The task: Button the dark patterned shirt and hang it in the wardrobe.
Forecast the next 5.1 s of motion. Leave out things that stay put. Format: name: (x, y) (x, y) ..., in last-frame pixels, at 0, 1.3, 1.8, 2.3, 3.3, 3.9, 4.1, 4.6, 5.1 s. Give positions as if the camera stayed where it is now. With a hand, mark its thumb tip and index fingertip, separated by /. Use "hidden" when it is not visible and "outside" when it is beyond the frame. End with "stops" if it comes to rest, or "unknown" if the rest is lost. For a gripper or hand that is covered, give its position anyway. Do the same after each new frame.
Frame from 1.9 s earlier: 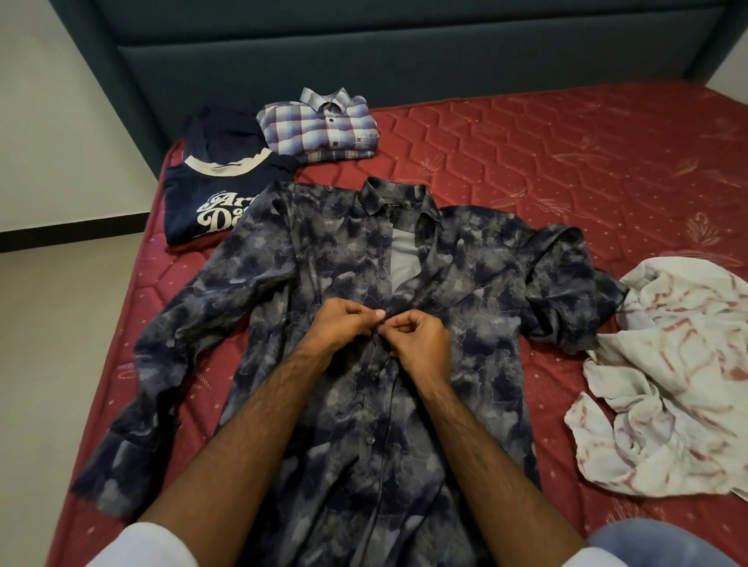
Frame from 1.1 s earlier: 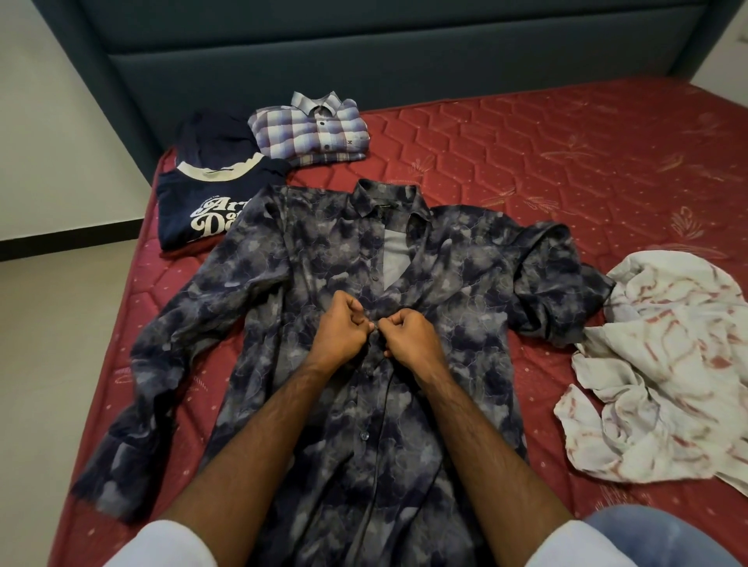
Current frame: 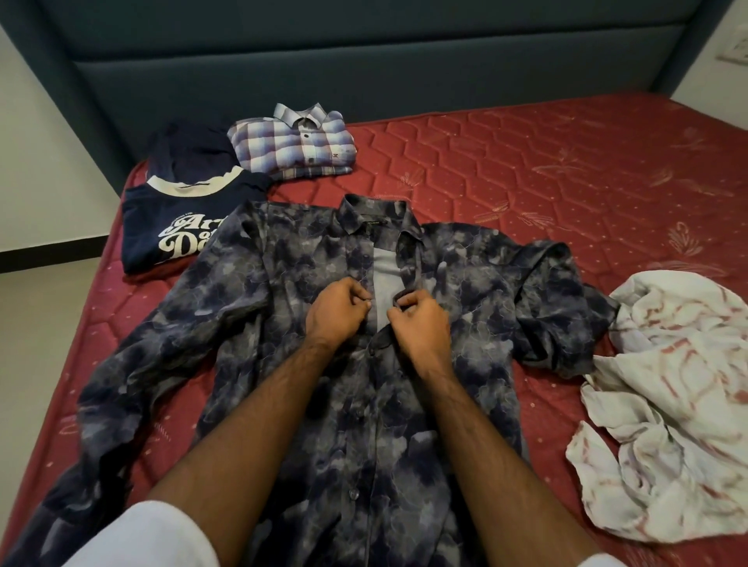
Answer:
dark patterned shirt: (368, 403) (363, 396) (363, 397) (361, 399) (362, 396) (367, 383) stops
left hand: (367, 302)/(368, 300) (365, 304)/(361, 298) (365, 303)/(362, 298) (361, 302)/(350, 294) (360, 302)/(344, 294) (347, 269)/(361, 262) (363, 261)/(367, 260) (359, 258)/(360, 257) (363, 261)/(362, 254)
right hand: (394, 309)/(400, 303) (373, 298)/(377, 299) (371, 303)/(371, 302) (361, 304)/(370, 306) (368, 303)/(371, 309) (367, 267)/(403, 258) (380, 267)/(402, 248) (393, 248)/(411, 250) (380, 252)/(381, 259)

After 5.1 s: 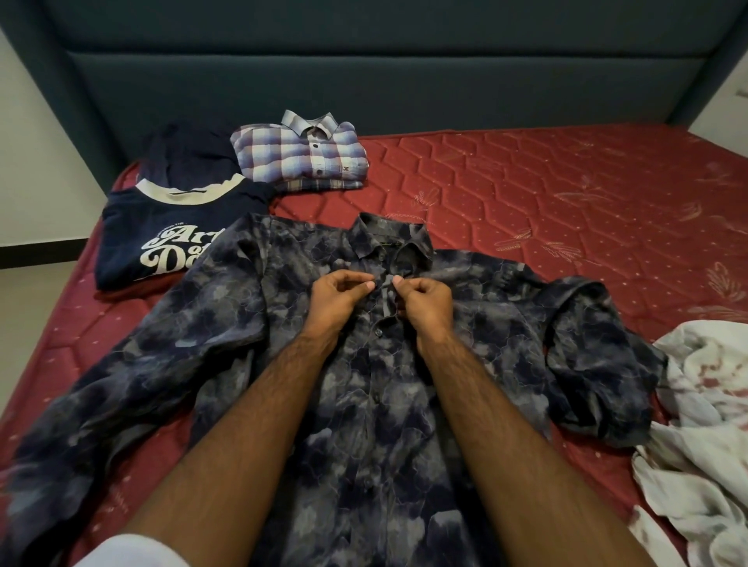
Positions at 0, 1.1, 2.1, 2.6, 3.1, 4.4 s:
dark patterned shirt: (374, 427) (372, 424) (372, 431) (370, 431) (373, 427) (363, 472)
left hand: (372, 288)/(372, 281) (369, 288)/(369, 283) (370, 291)/(372, 288) (365, 287)/(369, 288) (365, 291)/(359, 275) (365, 311)/(372, 309)
right hand: (392, 279)/(394, 288) (385, 287)/(389, 292) (383, 290)/(381, 293) (375, 292)/(378, 297) (394, 283)/(384, 294) (398, 330)/(402, 327)

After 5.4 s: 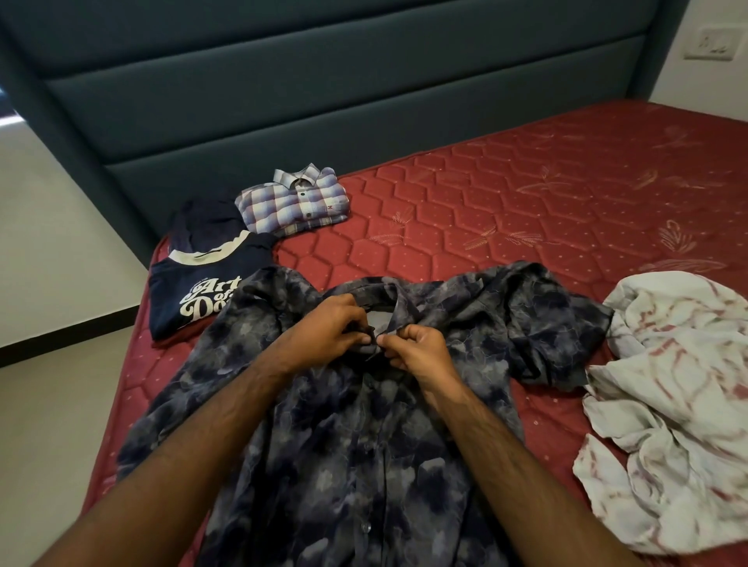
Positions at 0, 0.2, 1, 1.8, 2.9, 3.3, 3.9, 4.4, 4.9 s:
dark patterned shirt: (368, 456) (369, 457) (370, 456) (368, 456) (370, 455) (374, 458) (381, 438) (375, 363) (372, 366)
left hand: (367, 338)/(364, 333) (368, 328)/(356, 327) (368, 328)/(360, 335) (372, 320)/(369, 326) (376, 324)/(374, 324) (365, 332)/(375, 329) (351, 333)/(345, 328) (336, 248)/(324, 232) (287, 261)/(277, 256)
right hand: (377, 338)/(381, 341) (376, 336)/(383, 344) (380, 335)/(378, 330) (378, 332)/(383, 336) (380, 326)/(384, 329) (408, 296)/(411, 301) (408, 312)/(403, 313) (409, 217)/(433, 223) (462, 249)/(475, 250)

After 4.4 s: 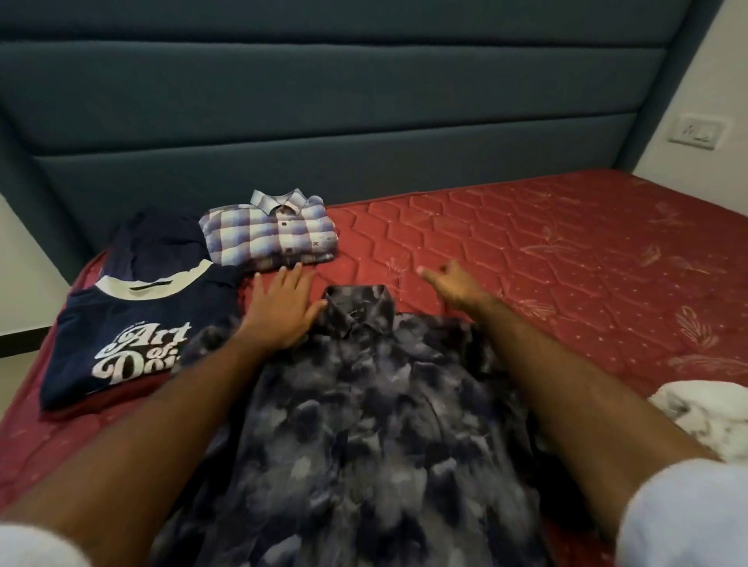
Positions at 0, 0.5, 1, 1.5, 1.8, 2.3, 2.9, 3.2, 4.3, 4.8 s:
dark patterned shirt: (356, 456) (351, 459) (353, 455) (351, 461) (344, 464) (322, 464) (328, 435) (340, 437) outside (362, 546)
left hand: (321, 301)/(307, 277) (256, 308)/(245, 300) (348, 324)/(363, 299) (352, 333)/(351, 301) (360, 342)/(359, 314) (500, 406)/(474, 358) (553, 434)/(526, 375) (568, 442)/(537, 376) outside outside
right hand: (414, 273)/(438, 280) (469, 315)/(485, 319) (374, 331)/(375, 329) (383, 336)/(393, 326) (547, 382)/(556, 373) (627, 380)/(640, 380) outside outside outside outside

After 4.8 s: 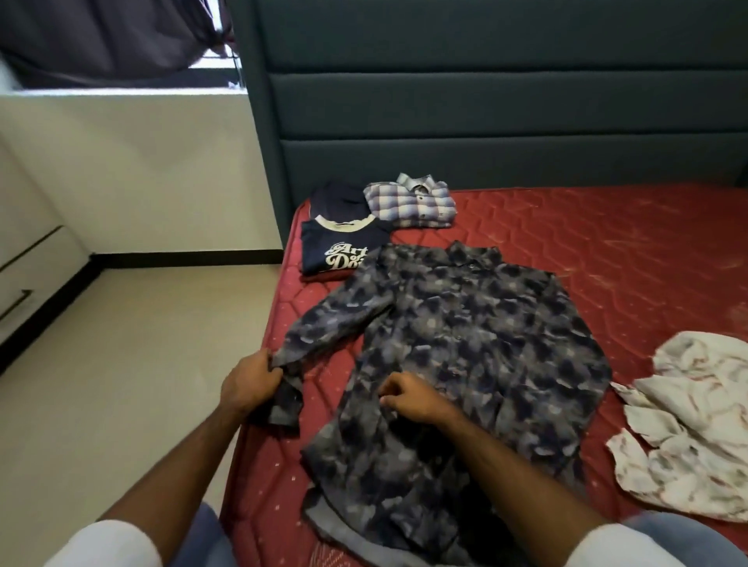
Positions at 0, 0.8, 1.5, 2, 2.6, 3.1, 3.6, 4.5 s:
dark patterned shirt: (450, 386) (456, 386) (449, 385) (458, 402) (458, 402) (458, 402) (458, 402) hidden
left hand: (280, 370)/(273, 367) (381, 390)/(383, 389) (362, 378)/(362, 369) (431, 367)/(431, 335) (423, 365)/(425, 333) (421, 365)/(424, 336) (405, 330)/(410, 312) outside
right hand: (382, 400)/(382, 397) (377, 404)/(367, 412) (415, 415)/(417, 417) (438, 357)/(445, 358) (453, 363)/(470, 344) (452, 362)/(469, 341) (411, 330)/(446, 311) outside

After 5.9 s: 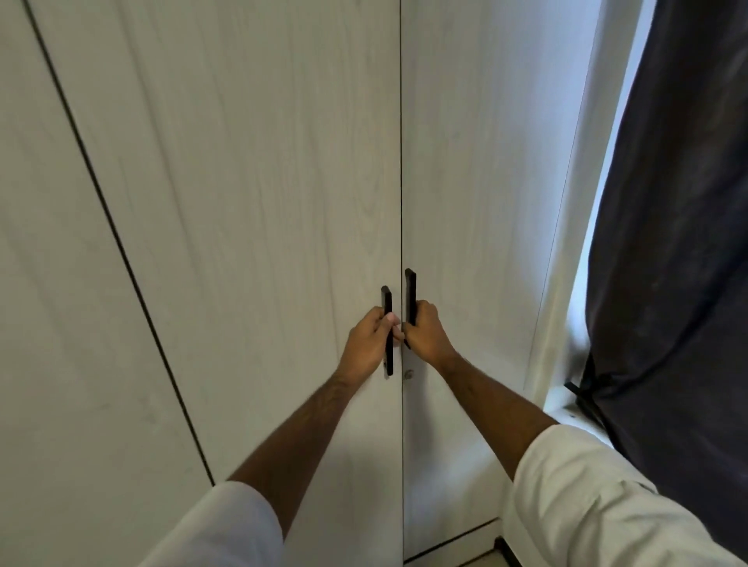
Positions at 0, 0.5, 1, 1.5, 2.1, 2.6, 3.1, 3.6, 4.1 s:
pale wood wardrobe door with black handle: (263, 257) (199, 431) outside outside (41, 281) (41, 281) (41, 281) hidden hidden
pale wood wardrobe door with black handle and lock: (485, 246) (485, 246) (485, 246) (485, 246) (485, 246) (469, 219) (498, 235) (580, 235) (618, 246)
left hand: (391, 314)/(398, 326) (329, 448)/(349, 472) outside outside (301, 393)/(306, 368) (406, 285)/(391, 263) (474, 283)/(468, 272) (679, 288)/(632, 236) outside/(731, 241)
right hand: (399, 323)/(402, 323) (366, 397)/(334, 434) outside outside (386, 353)/(395, 320) (420, 292)/(417, 295) (472, 320)/(464, 331) (614, 374)/(643, 361) (734, 363)/outside

